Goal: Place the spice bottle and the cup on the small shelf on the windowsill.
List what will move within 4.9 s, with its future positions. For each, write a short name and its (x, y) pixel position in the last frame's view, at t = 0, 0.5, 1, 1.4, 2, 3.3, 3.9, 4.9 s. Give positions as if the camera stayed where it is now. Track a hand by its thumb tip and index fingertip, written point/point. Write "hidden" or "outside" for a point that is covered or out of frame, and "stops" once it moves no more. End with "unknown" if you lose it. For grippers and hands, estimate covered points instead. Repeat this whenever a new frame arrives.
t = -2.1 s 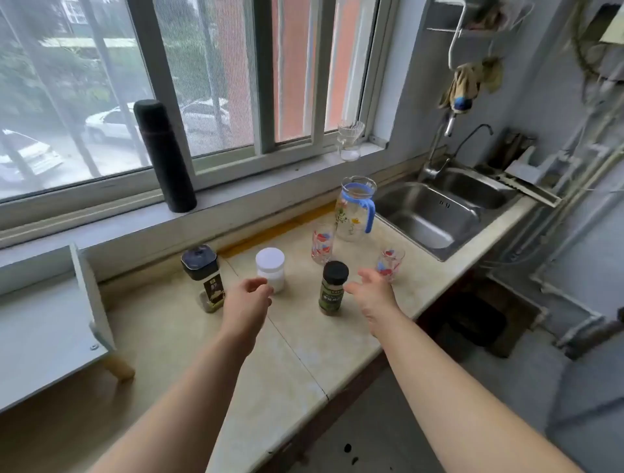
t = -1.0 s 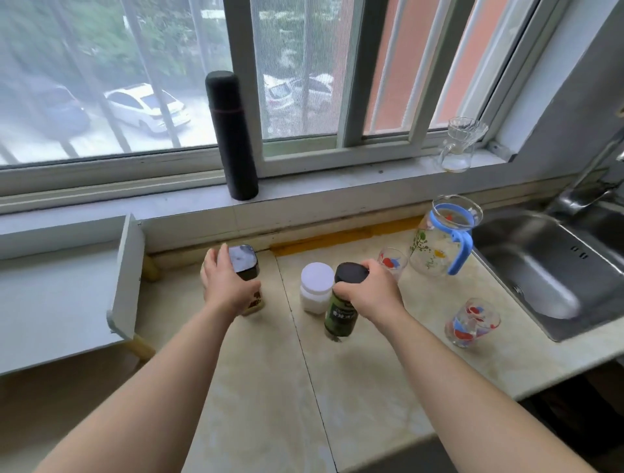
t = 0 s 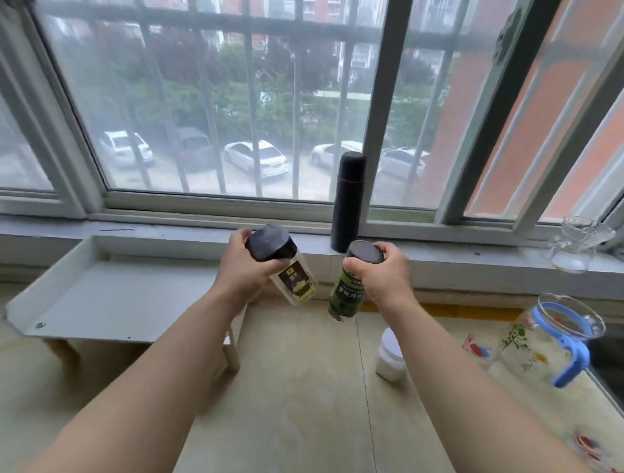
square spice bottle with black lid: (284, 265) (145, 250) (78, 252) (87, 250) (93, 248) (89, 241) stops
round spice bottle with green label: (353, 281) (225, 249) (144, 250) (130, 244) (132, 246) (125, 240) stops
left hand: (287, 263)/(255, 229) (143, 244)/(119, 215) (72, 253)/(67, 220) (79, 247)/(80, 212) (90, 259)/(90, 230) (68, 243)/(61, 237) (220, 275)/(220, 271) (406, 364)/(385, 328)
right hand: (345, 259)/(362, 247) (209, 224)/(238, 209) (130, 237)/(149, 224) (118, 234)/(135, 222) (121, 258)/(133, 245) (128, 253)/(158, 240) (256, 288)/(284, 277) (471, 393)/(488, 381)

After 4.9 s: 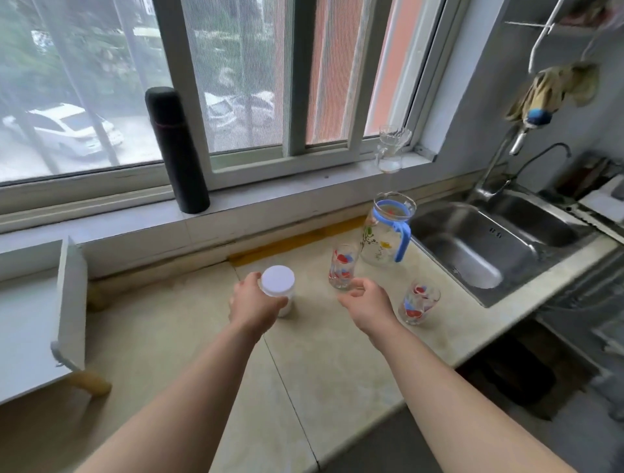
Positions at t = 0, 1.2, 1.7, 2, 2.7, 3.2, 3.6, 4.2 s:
small white jar: (278, 289) (279, 299) (239, 297) (171, 300) outside outside outside outside
glass cup with red and blue pattern: (342, 266) (334, 269) (300, 274) (248, 274) outside outside outside outside
left hand: (284, 296)/(259, 272) (290, 291)/(273, 266) (253, 301)/(222, 273) (182, 315)/(125, 282) outside outside outside outside
right hand: (339, 295)/(351, 279) (328, 268)/(347, 251) (291, 275)/(313, 246) (234, 275)/(263, 233) outside/(11, 235) outside/(12, 237) outside/(31, 233) outside/(43, 226)

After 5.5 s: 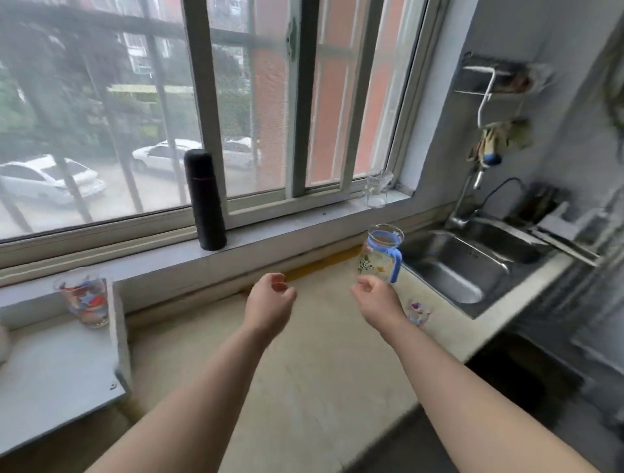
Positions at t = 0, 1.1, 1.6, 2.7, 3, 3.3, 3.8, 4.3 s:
glass cup with red and blue pattern: (417, 312) (413, 314) (414, 305) (370, 301) (317, 304) (228, 318) (43, 364) (15, 375)
glass pitcher with blue handle: (380, 255) (380, 255) (371, 258) (300, 269) (231, 279) (102, 318) outside outside
left hand: (292, 287)/(284, 276) (396, 276)/(383, 274) (398, 252)/(400, 261) (299, 265)/(315, 276) (206, 277)/(240, 297) outside/(74, 358) outside outside
right hand: (353, 285)/(358, 277) (409, 315)/(423, 296) (409, 302)/(419, 291) (367, 302)/(375, 274) (314, 307)/(322, 272) (214, 323)/(235, 280) (10, 371)/(61, 316) outside/(36, 335)

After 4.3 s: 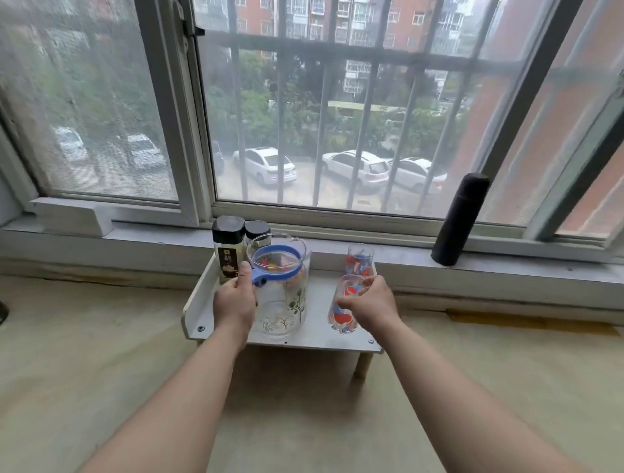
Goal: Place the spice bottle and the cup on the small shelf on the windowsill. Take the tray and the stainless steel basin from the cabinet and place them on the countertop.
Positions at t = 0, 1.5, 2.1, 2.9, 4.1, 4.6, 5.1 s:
glass cup with red and blue pattern: (347, 303) (351, 296) (364, 291) (363, 289) (363, 289) (363, 289) hidden
glass pitcher with blue handle: (279, 285) (267, 273) (267, 273) (267, 273) hidden hidden hidden
left hand: (245, 261)/(257, 287) (254, 274)/(246, 292) (301, 290)/(306, 291) (315, 293)/(319, 292) outside outside outside
right hand: (336, 301)/(360, 283) (343, 293)/(361, 277) (354, 292)/(371, 273) (373, 298)/(398, 275) outside outside outside

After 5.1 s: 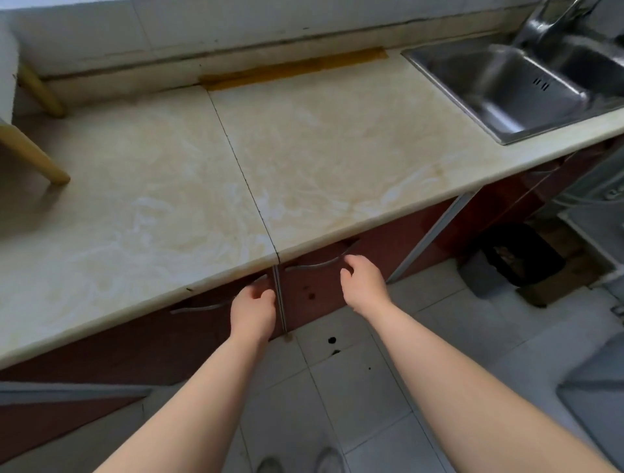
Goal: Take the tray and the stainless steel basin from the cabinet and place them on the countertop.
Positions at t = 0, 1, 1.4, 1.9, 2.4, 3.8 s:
red cabinet door: (336, 276) (366, 291) (400, 310) (461, 331) (496, 321) (433, 260)
left hand: (270, 292)/(270, 285) (308, 303)/(318, 312) (377, 326)/(396, 337) (487, 329)/(496, 324) (535, 304)/(522, 289) (444, 279)/(437, 270)
right hand: (346, 267)/(345, 255) (367, 297)/(361, 282) (418, 326)/(407, 311) (512, 340)/(499, 343) (576, 340)/(578, 341) (508, 283)/(499, 266)

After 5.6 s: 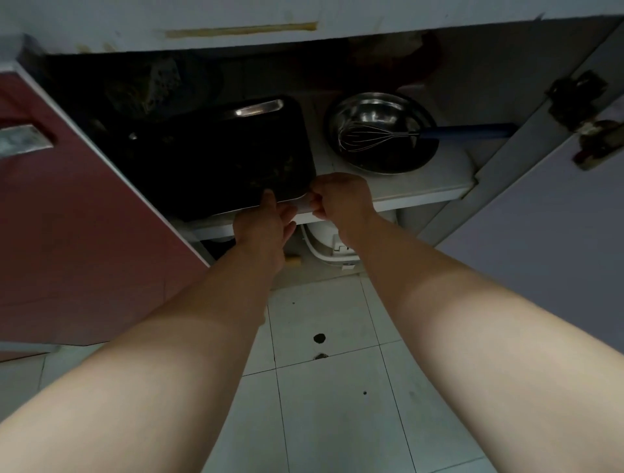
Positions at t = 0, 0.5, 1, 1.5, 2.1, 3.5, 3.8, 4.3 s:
rectangular steel tray: hidden (219, 158) (220, 149) (247, 153) (338, 209) hidden hidden hidden
stainless steel basin: (380, 133) (375, 132) (371, 131) (394, 157) (455, 245) hidden hidden hidden
whisk with blue handle: (419, 134) (414, 135) (409, 136) (434, 169) (494, 255) hidden hidden hidden

